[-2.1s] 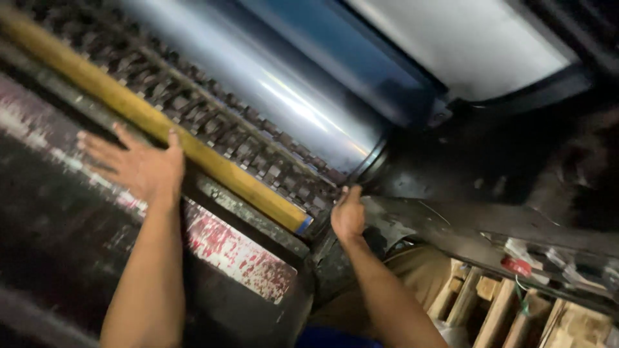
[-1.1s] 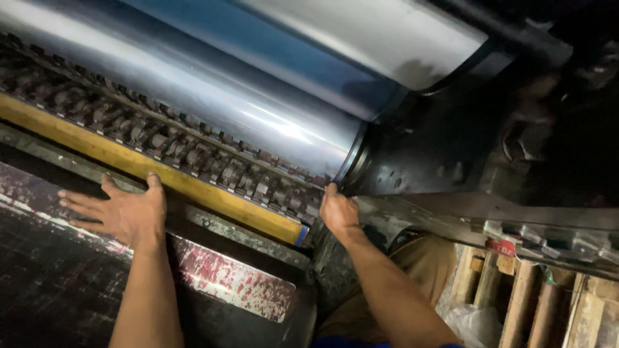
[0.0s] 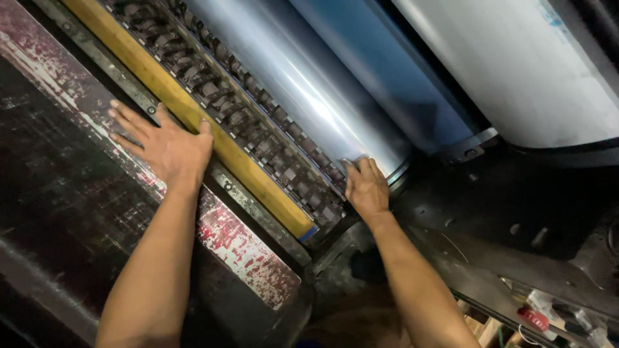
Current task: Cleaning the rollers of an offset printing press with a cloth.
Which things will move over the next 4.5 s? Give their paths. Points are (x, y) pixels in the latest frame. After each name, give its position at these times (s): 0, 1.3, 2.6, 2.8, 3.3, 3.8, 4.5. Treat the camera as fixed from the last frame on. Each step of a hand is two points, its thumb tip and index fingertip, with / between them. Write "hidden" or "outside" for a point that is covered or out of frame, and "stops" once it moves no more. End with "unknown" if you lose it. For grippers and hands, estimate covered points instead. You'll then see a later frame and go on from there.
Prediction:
small dark scrubbing pad: (356, 163) (340, 163) (337, 160) (338, 164) (336, 159) stops
right hand: (351, 177)/(345, 162) (337, 174)/(329, 161) (335, 171)/(329, 158) (336, 176)/(330, 161) (333, 170)/(329, 158) stops

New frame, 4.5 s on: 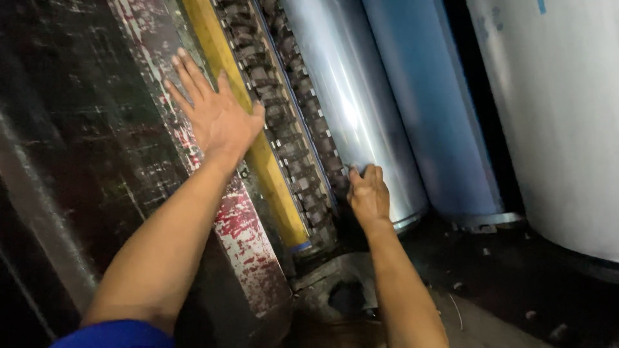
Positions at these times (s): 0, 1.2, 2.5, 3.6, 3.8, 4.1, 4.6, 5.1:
small dark scrubbing pad: (360, 173) (362, 183) (367, 191) (376, 188) (376, 194) (365, 198) (372, 196) (373, 201)
right hand: (354, 183)/(352, 172) (357, 196)/(354, 182) (361, 203)/(360, 191) (371, 211)/(368, 191) (371, 209)/(365, 190) (366, 216)/(360, 195) (372, 215)/(365, 197) (372, 222)/(367, 202)

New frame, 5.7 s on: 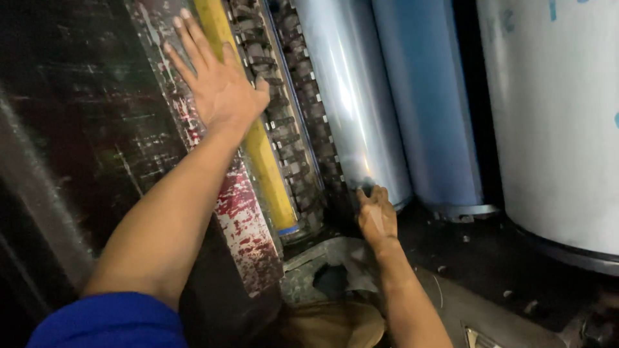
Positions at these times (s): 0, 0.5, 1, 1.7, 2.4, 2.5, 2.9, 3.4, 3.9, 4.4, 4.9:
right hand: (362, 211)/(360, 190) (361, 209)/(358, 190) (358, 209)/(357, 189) (357, 205)/(357, 188) (358, 211)/(358, 193) (361, 209)/(361, 188) (359, 214)/(359, 190) (360, 209)/(358, 186) (366, 201)/(362, 192) (368, 204)/(363, 193) (367, 196)/(361, 185)

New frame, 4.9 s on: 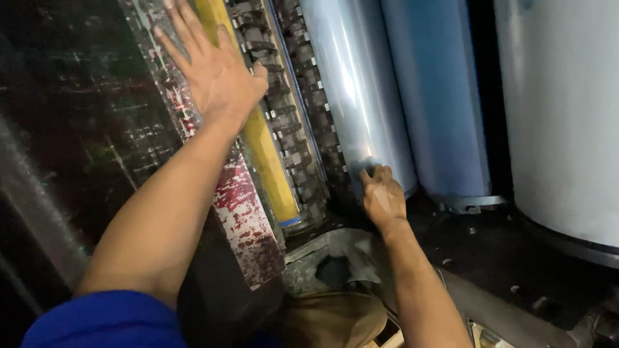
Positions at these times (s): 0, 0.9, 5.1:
dark cleaning cloth: (333, 272) (332, 292) (384, 79)
left hand: (258, 61)/(215, 17) (309, 295)/(327, 272) (389, 92)/(376, 54)
right hand: (370, 188)/(364, 177) (359, 320)/(362, 313) unknown

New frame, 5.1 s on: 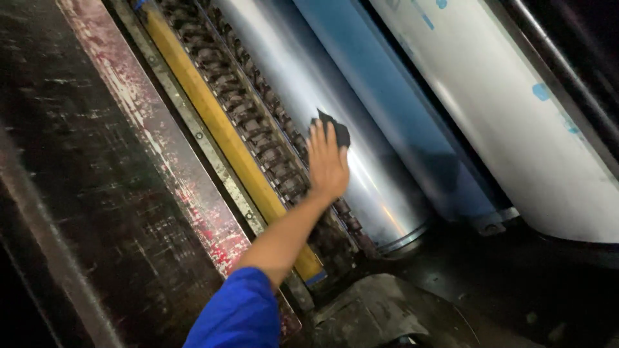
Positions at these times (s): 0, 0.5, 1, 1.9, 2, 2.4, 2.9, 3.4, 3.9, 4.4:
dark cleaning cloth: (332, 132) (356, 154) (353, 155) (348, 158) (350, 156) (347, 156) stops
small dark scrubbing pad: hidden hidden hidden (267, 91) (270, 90) (269, 96) (271, 94) (271, 90) (275, 102) (268, 89)
left hand: (340, 140)/(322, 118) (351, 166)/(357, 142) (373, 160)/(364, 140) (370, 160)/(371, 165) (367, 159)/(367, 160) (366, 159)/(369, 159) (364, 158)/(365, 155) (363, 162)/(365, 149) (362, 155)/(358, 136) (363, 156)/(367, 158)

